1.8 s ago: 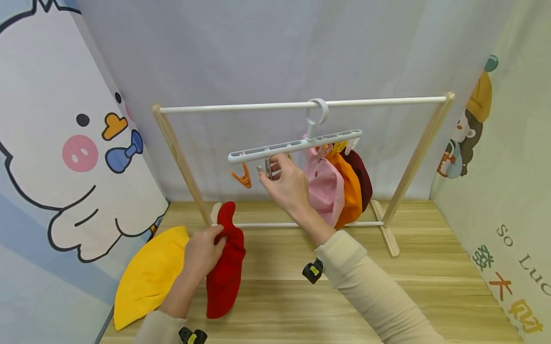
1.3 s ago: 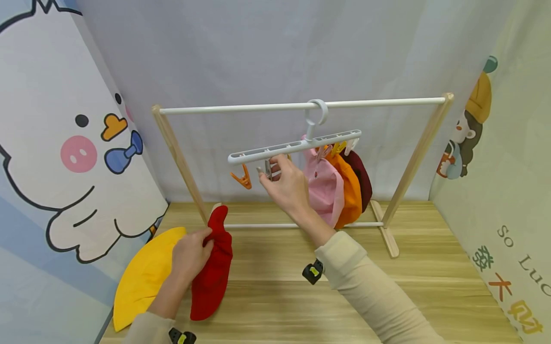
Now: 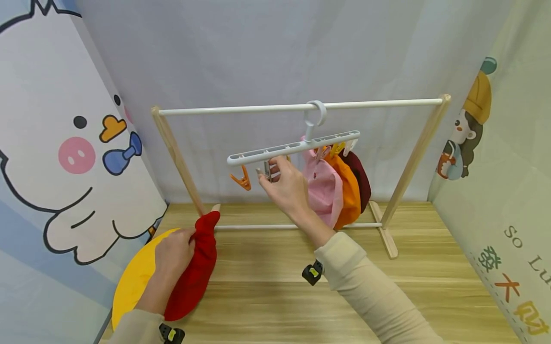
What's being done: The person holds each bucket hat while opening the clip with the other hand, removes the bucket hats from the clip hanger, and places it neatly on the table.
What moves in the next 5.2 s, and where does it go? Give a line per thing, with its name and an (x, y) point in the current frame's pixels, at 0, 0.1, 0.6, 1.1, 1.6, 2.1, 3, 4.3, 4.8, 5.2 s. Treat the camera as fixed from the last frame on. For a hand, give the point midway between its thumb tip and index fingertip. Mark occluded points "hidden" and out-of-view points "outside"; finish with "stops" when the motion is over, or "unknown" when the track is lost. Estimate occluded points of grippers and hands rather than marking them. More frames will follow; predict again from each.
red bucket hat: (197, 269) (197, 269) (204, 272) (216, 272) (231, 272) (230, 261) (225, 272) (218, 271) stops
left hand: (197, 231) (197, 232) (206, 234) (217, 238) (230, 245) (242, 254) (252, 273) stops

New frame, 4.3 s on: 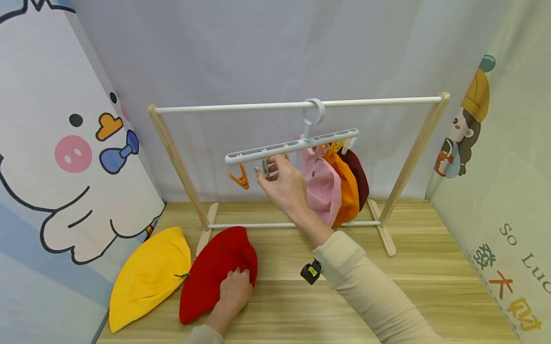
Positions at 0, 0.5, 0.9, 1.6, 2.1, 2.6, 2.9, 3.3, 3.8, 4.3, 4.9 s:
left hand: (247, 275) (247, 275) (248, 276) (248, 276) (251, 272) (255, 258) (257, 249) (258, 240) (262, 228) (269, 218) (279, 210)
right hand: (260, 168) (260, 168) (258, 167) (258, 167) (257, 166) (259, 166) (263, 166) (267, 169) (275, 174) (289, 175) (305, 174)

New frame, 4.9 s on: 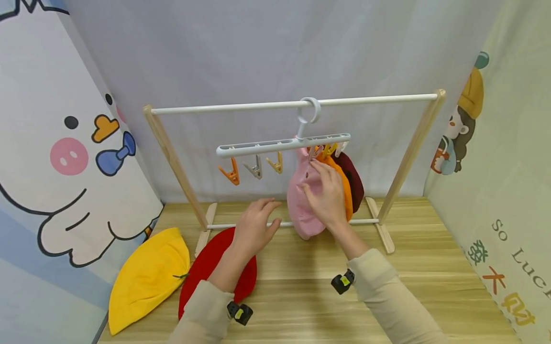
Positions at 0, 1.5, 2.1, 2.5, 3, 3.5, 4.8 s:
pink bucket hat: (306, 198) (311, 195) (313, 199) (315, 203) (316, 209) (314, 214) (311, 226)
left hand: (276, 209) (293, 192) (298, 189) (301, 186) (305, 181) (305, 175) (311, 167)
right hand: (302, 173) (321, 189) (320, 195) (322, 197) (324, 201) (322, 206) (319, 218)

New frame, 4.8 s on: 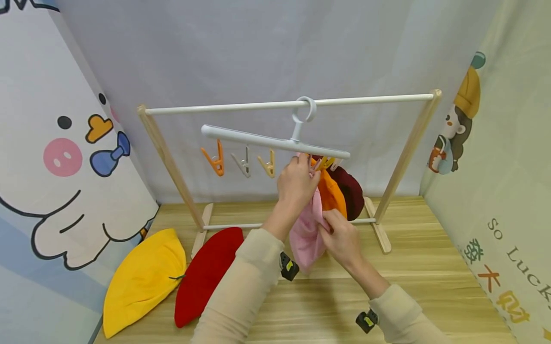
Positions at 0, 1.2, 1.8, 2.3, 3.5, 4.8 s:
pink bucket hat: (307, 227) (307, 233) (306, 234) (305, 236) (295, 265) (290, 276)
white clip hanger: (279, 143) (281, 141) (280, 140) (279, 139) (270, 139) (267, 139)
left hand: (307, 167) (306, 166) (304, 166) (303, 167) (293, 165) (292, 165)
right hand: (315, 218) (311, 226) (311, 225) (314, 222) (300, 231) (300, 241)

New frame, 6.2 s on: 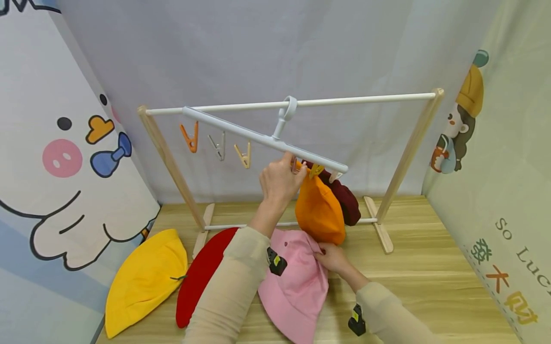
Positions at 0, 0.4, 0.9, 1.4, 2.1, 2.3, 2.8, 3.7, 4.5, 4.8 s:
right hand: (309, 249) (309, 249) (312, 245) (315, 242) (309, 238) (307, 237) (308, 228) (318, 212) (327, 204) (326, 205)

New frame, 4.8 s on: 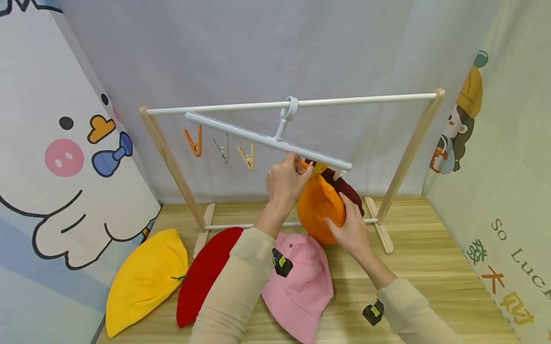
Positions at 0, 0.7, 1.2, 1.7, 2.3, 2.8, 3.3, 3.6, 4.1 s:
orange bucket hat: (320, 208) (321, 209) (327, 211) (336, 215) (341, 221) (341, 225) stops
right hand: (326, 204) (329, 205) (337, 201) (345, 199) (347, 201) (345, 203) (343, 204) stops

